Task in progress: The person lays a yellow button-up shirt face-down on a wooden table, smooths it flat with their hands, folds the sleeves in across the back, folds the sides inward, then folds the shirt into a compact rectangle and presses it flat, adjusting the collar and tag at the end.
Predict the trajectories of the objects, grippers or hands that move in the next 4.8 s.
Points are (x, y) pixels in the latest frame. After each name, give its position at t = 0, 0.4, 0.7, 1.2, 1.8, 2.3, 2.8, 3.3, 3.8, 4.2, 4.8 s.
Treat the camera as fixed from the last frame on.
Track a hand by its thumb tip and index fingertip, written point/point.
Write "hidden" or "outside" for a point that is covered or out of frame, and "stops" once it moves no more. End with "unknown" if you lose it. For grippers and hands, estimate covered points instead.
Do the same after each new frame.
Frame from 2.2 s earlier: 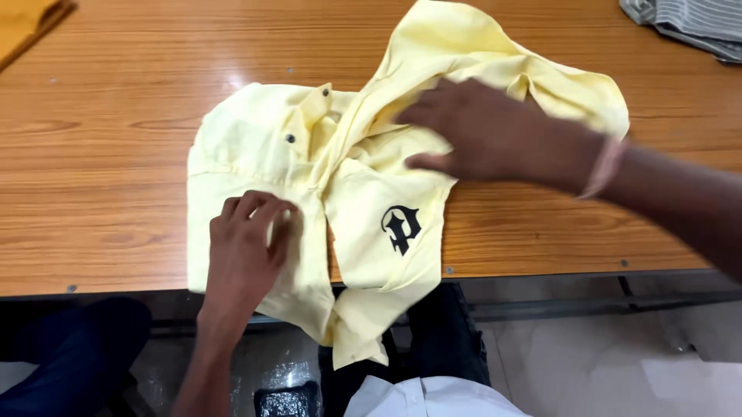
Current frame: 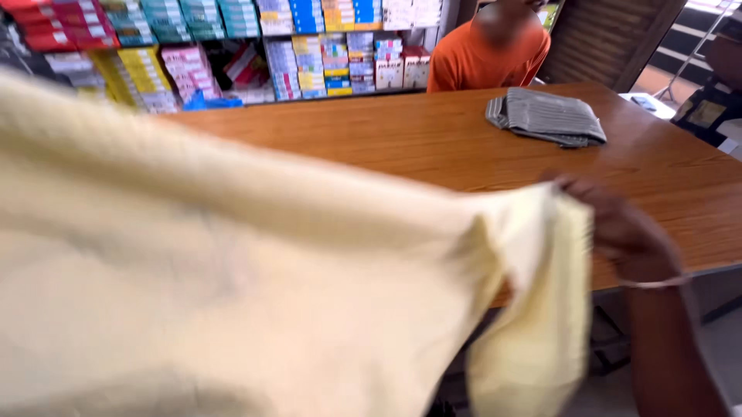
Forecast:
yellow button-up shirt: (267, 278) (264, 212) (380, 200) (357, 255) (341, 275) (336, 271) (317, 265) (291, 277) (282, 295) (294, 270) (303, 256)
right hand: (553, 209)/(540, 217) (529, 154)/(515, 167) (515, 76)/(522, 66) (392, 209)/(393, 184) (414, 207)/(414, 196) (473, 250)/(466, 250) (480, 330)/(493, 306) (435, 387)/(412, 371) (371, 324)/(357, 296) (396, 348)/(386, 332) (403, 335)/(393, 330)

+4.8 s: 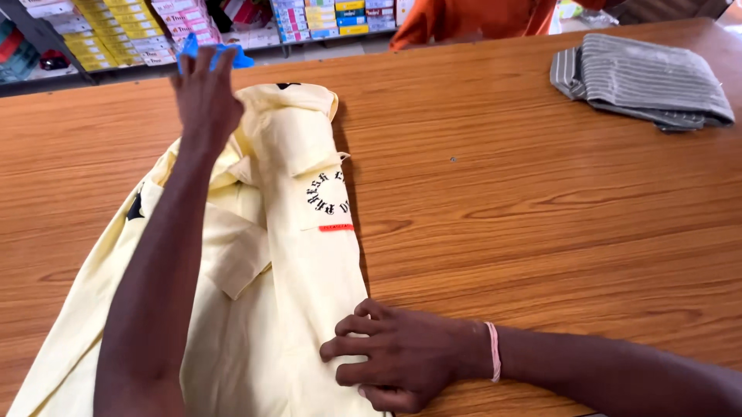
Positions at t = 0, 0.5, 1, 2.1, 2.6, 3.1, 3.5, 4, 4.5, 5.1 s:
yellow button-up shirt: (249, 261) (263, 246) (250, 249) (265, 273) (259, 271) (264, 281) (257, 280) (252, 296) (259, 289) (259, 280)
left hand: (233, 103)/(243, 67) (318, 84)/(311, 78) (333, 105)/(326, 80) (300, 128)/(292, 113) (305, 128)/(296, 110) (226, 146)/(199, 108) (151, 188)/(159, 177) (287, 263)/(286, 202) (300, 284)/(268, 267) (339, 297)/(299, 290)
right hand: (363, 393)/(352, 383) (355, 394)/(336, 377) (358, 389)/(337, 346) (394, 335)/(425, 342) outside/(331, 375) outside/(314, 382) outside/(309, 378) outside/(310, 361) (364, 339)/(356, 270) (378, 326)/(371, 312)

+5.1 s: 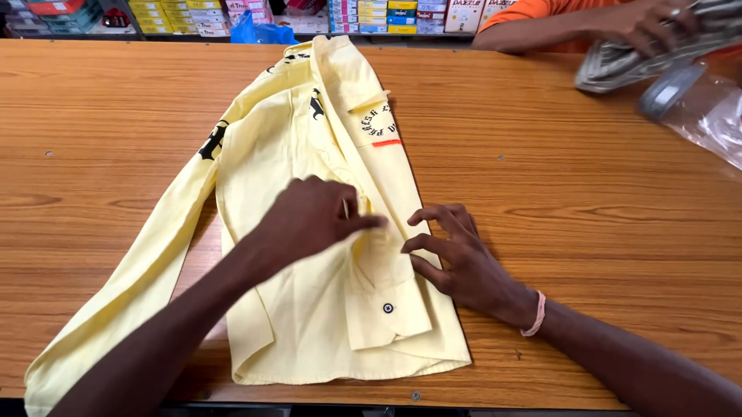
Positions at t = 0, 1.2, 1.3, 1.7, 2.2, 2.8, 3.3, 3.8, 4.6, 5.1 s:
yellow button-up shirt: (319, 214) (312, 219) (313, 219) (306, 218) (308, 211) (323, 202) (313, 204) (315, 208) (304, 205) (317, 206)
left hand: (385, 236)/(349, 229) (348, 218)/(357, 180) (339, 206)/(344, 170) (347, 184)/(342, 160) (371, 126)/(372, 106) (377, 127)/(368, 113) (374, 244)/(377, 196) (375, 238)/(386, 193) (387, 273)/(407, 226) (392, 283)/(414, 233)
right hand: (411, 269)/(407, 257) (406, 318)/(404, 294) (404, 331)/(389, 291) (389, 348)/(396, 302) (390, 354)/(383, 326) (410, 389)/(351, 329) (417, 391)/(353, 315) (390, 335)/(363, 271) (406, 204)/(412, 198) (352, 110)/(359, 88)

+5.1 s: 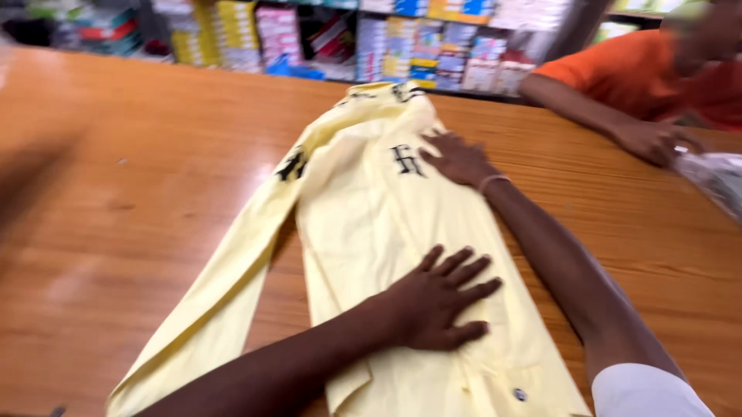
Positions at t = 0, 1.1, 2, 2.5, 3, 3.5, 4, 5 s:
yellow button-up shirt: (388, 249) (393, 230) (392, 242) (395, 241) (391, 249) (396, 247) stops
left hand: (484, 333)/(500, 282) (473, 405)/(552, 361) (505, 377)/(516, 315) (508, 383)/(516, 319) (515, 392)/(524, 335) (516, 390)/(535, 343) outside outside/(560, 413)

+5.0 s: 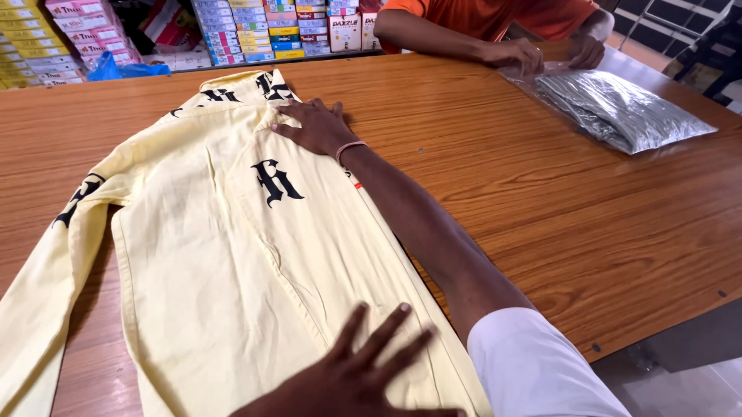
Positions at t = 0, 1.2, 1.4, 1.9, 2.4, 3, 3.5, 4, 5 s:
left hand: outside/(445, 378) (389, 387)/(414, 374) (390, 386)/(417, 372) (390, 385)/(417, 369) (390, 385)/(418, 367) (363, 315)/(362, 259) (402, 393)/(432, 340) (122, 228)/(61, 193) (169, 113)/(127, 22)

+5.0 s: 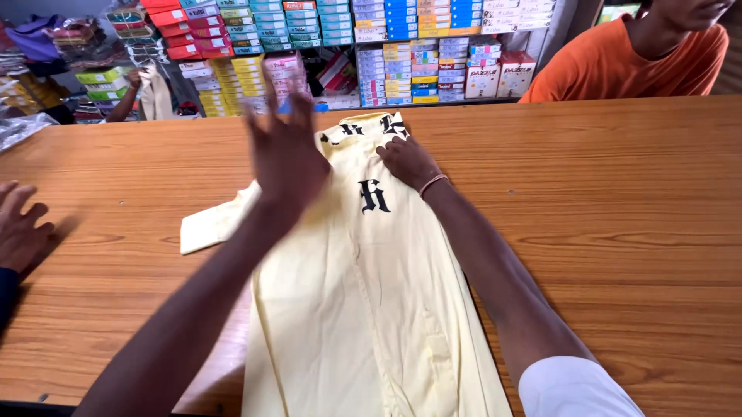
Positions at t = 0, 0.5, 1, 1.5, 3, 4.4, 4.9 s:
yellow button-up shirt: (354, 266) (353, 255) (360, 261) (363, 255) (369, 243) (365, 251) (366, 254)
left hand: (314, 151)/(303, 101) (423, 304)/(427, 254) outside/(482, 403) (432, 385)/(468, 361) (446, 311)/(454, 256) (404, 265)/(407, 229) (403, 265)/(406, 228)
right hand: (388, 158)/(385, 155) (377, 159)/(385, 154) (382, 162)/(391, 158) (367, 168)/(394, 147) (374, 169)/(397, 150) stops

